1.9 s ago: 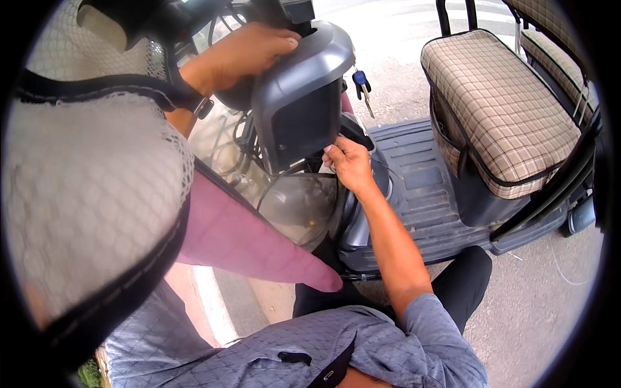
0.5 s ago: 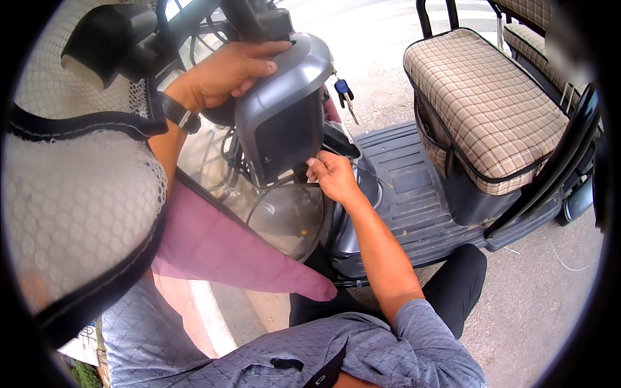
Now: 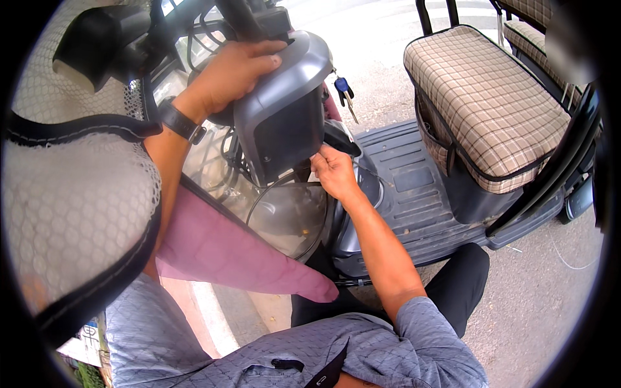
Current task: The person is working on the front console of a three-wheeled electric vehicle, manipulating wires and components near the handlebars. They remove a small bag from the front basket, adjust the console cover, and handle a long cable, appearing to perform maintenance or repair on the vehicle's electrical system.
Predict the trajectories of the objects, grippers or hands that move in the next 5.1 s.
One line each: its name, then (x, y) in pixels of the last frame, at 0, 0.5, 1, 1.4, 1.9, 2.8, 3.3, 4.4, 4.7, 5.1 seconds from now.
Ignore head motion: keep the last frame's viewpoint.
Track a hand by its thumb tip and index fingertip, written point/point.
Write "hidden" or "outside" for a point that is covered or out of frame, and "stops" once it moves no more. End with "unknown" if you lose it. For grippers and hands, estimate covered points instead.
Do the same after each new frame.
left hand: (274, 59)/(282, 48) (276, 60)/(279, 49) (282, 61)/(290, 46) stops
right hand: (312, 154)/(311, 162) (319, 162)/(323, 168) (326, 156)/(327, 153) (322, 166)/(327, 170) (335, 164)/(339, 165) (327, 162)/(330, 163) (319, 151)/(318, 148) (325, 161)/(323, 162) stops

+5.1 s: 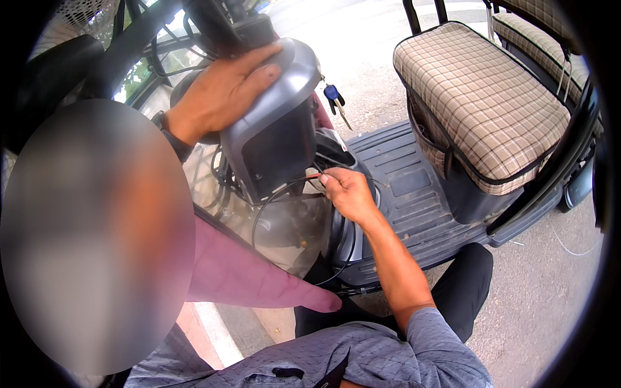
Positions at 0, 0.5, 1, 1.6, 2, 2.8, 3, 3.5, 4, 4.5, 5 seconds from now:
left hand: (269, 69)/(275, 47) (255, 67)/(269, 49) (260, 69)/(272, 51) (260, 97)/(261, 56) (251, 85)/(252, 65) (219, 85)/(224, 74) (233, 82)/(242, 73) (216, 87)/(235, 75) (216, 96)/(235, 83) (234, 85)/(234, 83) (252, 72)/(232, 94)
right hand: (323, 176)/(319, 178) (320, 173)/(316, 173) (320, 173)/(316, 177) (315, 174)/(312, 177) (313, 170)/(315, 179) (316, 169)/(312, 173) (322, 172)/(319, 179) (319, 172)/(315, 178) (316, 171)/(312, 176) (313, 172)/(311, 175) (310, 171)/(310, 178)

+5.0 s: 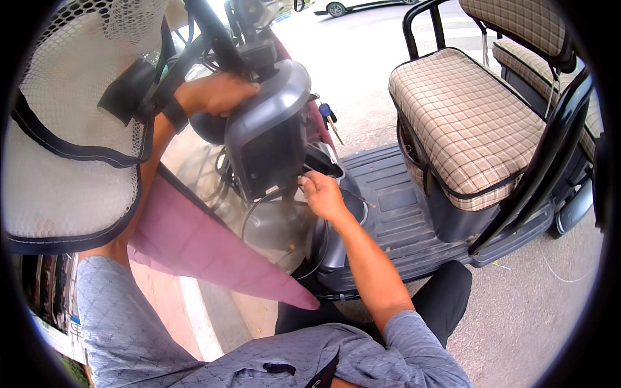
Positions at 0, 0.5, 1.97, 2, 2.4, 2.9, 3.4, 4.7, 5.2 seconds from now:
left hand: (258, 88)/(240, 104) (266, 86)/(248, 99) (245, 89)/(243, 89) (243, 88)/(242, 88) (226, 70)/(224, 77) (235, 75)/(233, 84) (243, 82)/(237, 88) (225, 66)/(227, 72) (219, 72)/(224, 75)
right hand: (302, 179)/(302, 185) (303, 178)/(302, 183) (308, 179)/(305, 183) (309, 180)/(306, 184) (305, 176)/(302, 182) (311, 179)/(309, 187) (315, 179)/(311, 186) (316, 184)/(312, 190) (316, 179)/(313, 185)

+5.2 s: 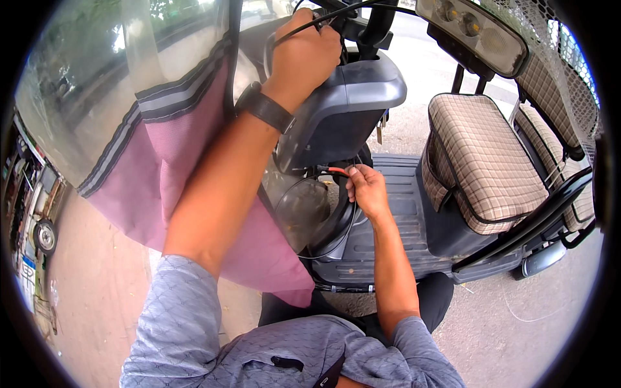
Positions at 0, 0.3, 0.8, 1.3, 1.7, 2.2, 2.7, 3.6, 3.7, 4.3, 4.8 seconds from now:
long black cable: (284, 192) (284, 193) (285, 195) (287, 194) (288, 193) (284, 189) (286, 182) (268, 185) (257, 184) (286, 189) (296, 189)
left hand: (327, 27)/(324, 31) (343, 49)/(334, 36) (310, 32)/(314, 31) (307, 30)/(309, 27) (298, 21)/(300, 21) outside outside outside outside outside (308, 14)/(311, 15)
right hand: (351, 168)/(344, 173) (350, 167)/(344, 175) (351, 168)/(344, 175) (351, 168)/(343, 172) (353, 158)/(347, 163) (348, 162)/(344, 169) (348, 159)/(341, 167) (383, 146)/(384, 120) (380, 134)/(379, 95) (455, 178)/(466, 127) (431, 117)/(434, 106)

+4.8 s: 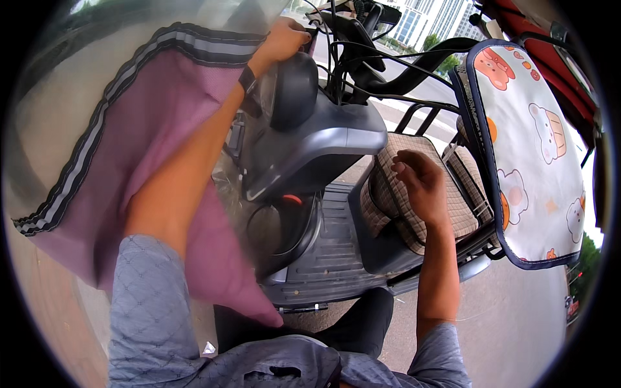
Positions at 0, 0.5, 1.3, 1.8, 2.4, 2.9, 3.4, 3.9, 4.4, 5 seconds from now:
left hand: (307, 37)/(305, 37) (323, 52)/(333, 53) unknown
right hand: (401, 164)/(401, 153) (371, 117)/(378, 100) (370, 113)/(379, 95) (359, 145)/(372, 132) (308, 199)/(306, 196) (301, 200)/(298, 196) (297, 203)/(300, 193) (303, 196)/(303, 187) (311, 179)/(304, 171) (322, 181)/(315, 166)

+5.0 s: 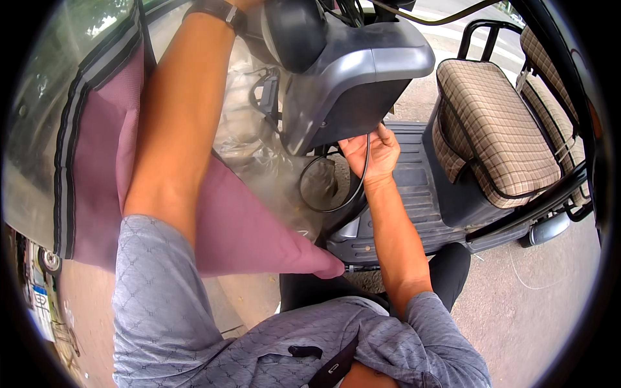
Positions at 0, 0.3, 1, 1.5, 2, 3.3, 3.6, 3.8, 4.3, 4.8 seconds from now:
long black cable: (304, 171) (303, 172) (311, 170) (297, 167) (301, 172) (314, 175) (317, 178) (296, 179) (302, 182) (301, 183)
right hand: (378, 122)/(366, 106) (382, 123)/(367, 107) (367, 118)/(353, 107) (349, 113)/(335, 110) (355, 118)/(337, 111) (367, 120)/(343, 112) (365, 122)/(342, 114) (366, 122)/(345, 117) (376, 128)/(345, 126) (337, 161)/(362, 123)

